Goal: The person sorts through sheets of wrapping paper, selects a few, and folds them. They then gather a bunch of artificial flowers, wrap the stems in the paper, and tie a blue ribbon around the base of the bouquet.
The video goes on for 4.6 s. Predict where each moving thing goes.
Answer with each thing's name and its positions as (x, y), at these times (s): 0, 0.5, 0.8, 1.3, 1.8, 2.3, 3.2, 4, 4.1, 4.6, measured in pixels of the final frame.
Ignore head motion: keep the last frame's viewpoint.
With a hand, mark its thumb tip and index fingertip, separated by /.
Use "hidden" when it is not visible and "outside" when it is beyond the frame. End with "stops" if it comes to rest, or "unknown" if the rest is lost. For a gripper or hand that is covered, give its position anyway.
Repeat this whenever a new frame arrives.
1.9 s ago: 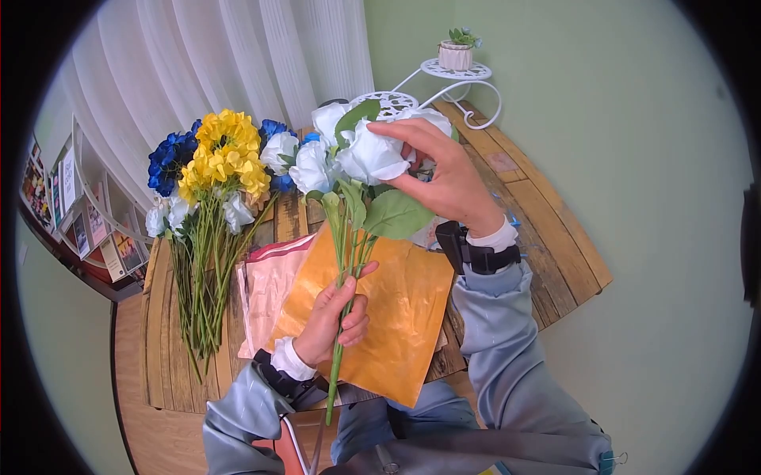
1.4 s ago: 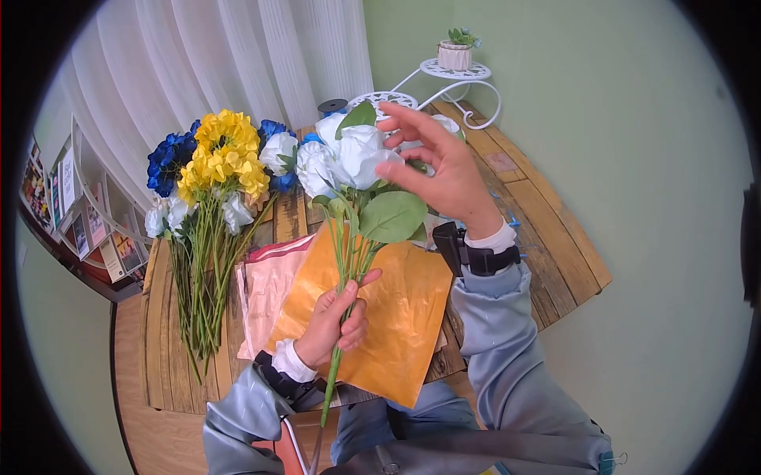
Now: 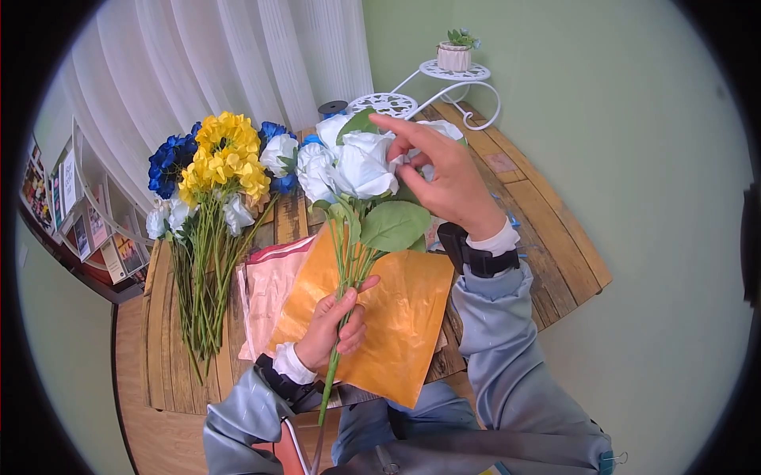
bunch of white artificial roses: (361, 220) (362, 222) (362, 222) (362, 222) (365, 226) (347, 207) (358, 218) (358, 217) (359, 216) (339, 208)
right hand: (409, 166)/(374, 123) (406, 154)/(395, 120) (397, 161)/(389, 123) (377, 172)/(374, 123) (399, 138)/(399, 116) (389, 167)/(384, 127) (413, 135)/(429, 94) (425, 134)/(431, 97) (417, 145)/(415, 108) (396, 190)/(384, 166)

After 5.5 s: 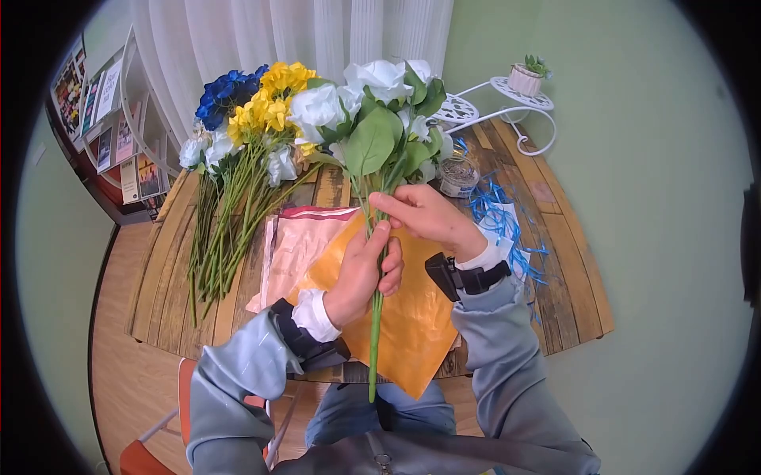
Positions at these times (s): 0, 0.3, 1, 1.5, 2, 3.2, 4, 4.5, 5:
bunch of white artificial roses: (373, 160) (385, 158) (413, 165) (388, 172) (386, 163) (417, 154) (421, 149) (426, 154) (466, 134)
left hand: (385, 222)/(399, 228) (390, 220)/(407, 225) (381, 261)/(374, 266) (382, 241)/(385, 262) (391, 241)/(386, 256) (417, 266)/(411, 278) (411, 264)/(409, 278) (401, 255)/(393, 269) (406, 251)/(395, 268)
right hand: (373, 200)/(389, 221) (383, 188)/(384, 207) (416, 167)/(420, 182) (390, 171)/(393, 184) (393, 169)/(396, 184) (402, 208)/(399, 215) (410, 202)/(397, 205) (420, 207)/(420, 191) (446, 192)/(484, 146)

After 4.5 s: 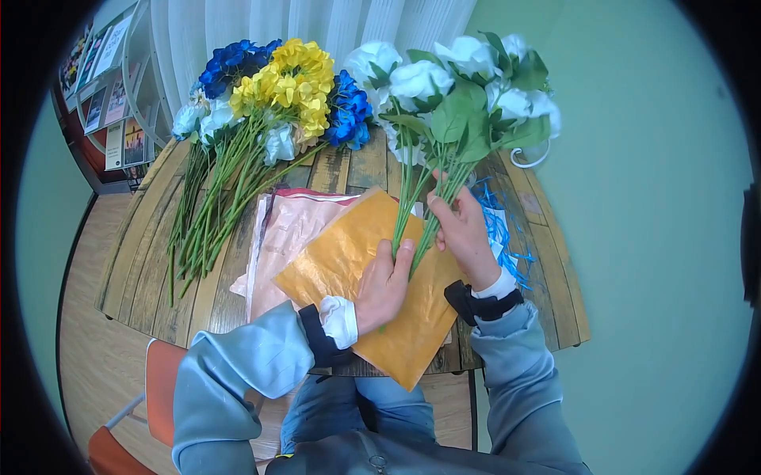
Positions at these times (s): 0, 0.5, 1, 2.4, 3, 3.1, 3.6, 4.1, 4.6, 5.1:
bunch of white artificial roses: (442, 148) (486, 134) (435, 148) (435, 160) (431, 158) (433, 162) (427, 169) (396, 169) (393, 169) (399, 176)
left hand: (407, 244)/(394, 260) (413, 241)/(396, 258) (419, 252)/(400, 264) (412, 244)/(418, 261) (415, 248)/(414, 261) (409, 256)/(407, 259) (362, 355)/(388, 333) (362, 357)/(361, 347) (352, 301)/(351, 261) unknown
right hand: (431, 198)/(430, 184) (462, 186)/(500, 148) (414, 202)/(450, 156) (424, 185)/(415, 198) (414, 187)/(408, 206) (420, 186)/(414, 206) (414, 192)/(411, 213) (384, 190)/(382, 206) (384, 186)/(385, 201) (389, 191)/(388, 207)

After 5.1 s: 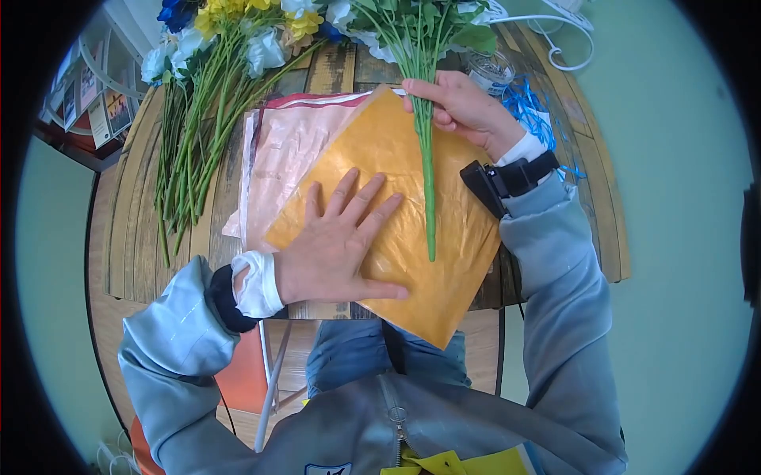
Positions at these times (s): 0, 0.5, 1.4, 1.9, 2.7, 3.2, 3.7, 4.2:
bunch of white artificial roses: (420, 62) (405, 62) (440, 57) (435, 58) (416, 72) (406, 83) (404, 82) (412, 82)
orange wrapping paper sheet: hidden hidden (396, 213) (404, 208) (406, 214) (410, 220) stops
right hand: (407, 81)/(408, 102) (393, 86)/(394, 103) (428, 78)/(428, 96) (424, 81)/(427, 96) (403, 95)/(409, 112) (400, 116)/(404, 128) (395, 121)/(397, 133) (401, 114)/(401, 124)

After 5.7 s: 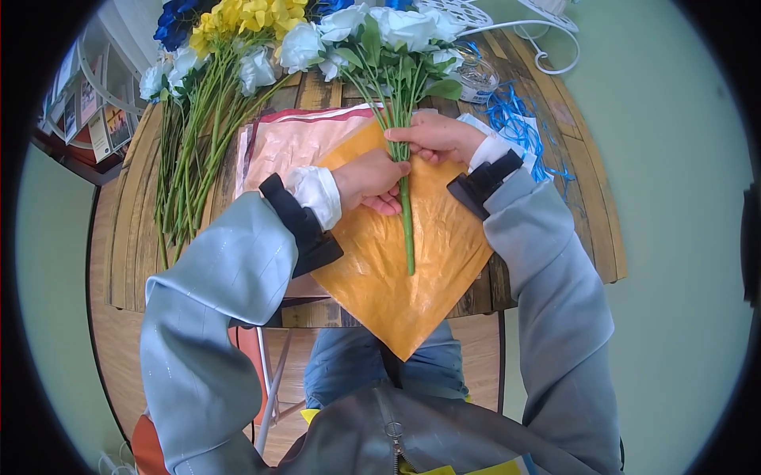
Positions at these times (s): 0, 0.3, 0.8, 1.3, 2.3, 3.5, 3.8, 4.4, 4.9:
left hand: (412, 165)/(401, 181) (410, 165)/(399, 182) (414, 163)/(398, 186) (411, 164)/(392, 180) (406, 169)/(386, 168) (409, 171)/(390, 159) (414, 170)/(393, 163) (416, 182)/(386, 171) (412, 183)/(386, 171)
right hand: (386, 132)/(406, 148) (375, 125)/(409, 130) (387, 128)/(404, 141) (386, 129)/(401, 141) (435, 131)/(457, 139) (411, 169)/(412, 151) (414, 169)/(412, 150) (412, 160)/(417, 159) (371, 126)/(406, 121)

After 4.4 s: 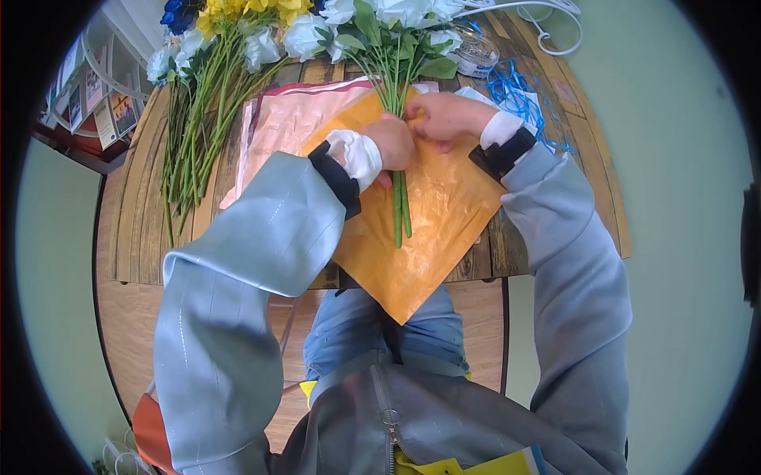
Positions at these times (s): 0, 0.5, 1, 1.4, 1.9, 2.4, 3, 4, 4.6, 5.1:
orange wrapping paper sheet: (403, 198) (403, 198) (403, 198) (403, 198) (403, 198) (404, 197) (402, 199) (384, 203) stops
left hand: (416, 147)/(386, 139) (412, 149)/(387, 138) (407, 150)/(386, 139) (413, 152)/(389, 136) (409, 154)/(386, 140) (405, 155)/(385, 140) (408, 155)/(385, 143) (409, 160)/(408, 151) (418, 155)/(418, 149) (417, 151)/(419, 148)
right hand: (412, 127)/(417, 128) (371, 96)/(407, 93) (375, 95)/(398, 112) (387, 87)/(428, 111) (472, 143)/(479, 136) (483, 154)/(499, 160) (486, 129)/(458, 132) (422, 112)/(414, 109) (402, 137)/(412, 132) (395, 130)/(409, 123)

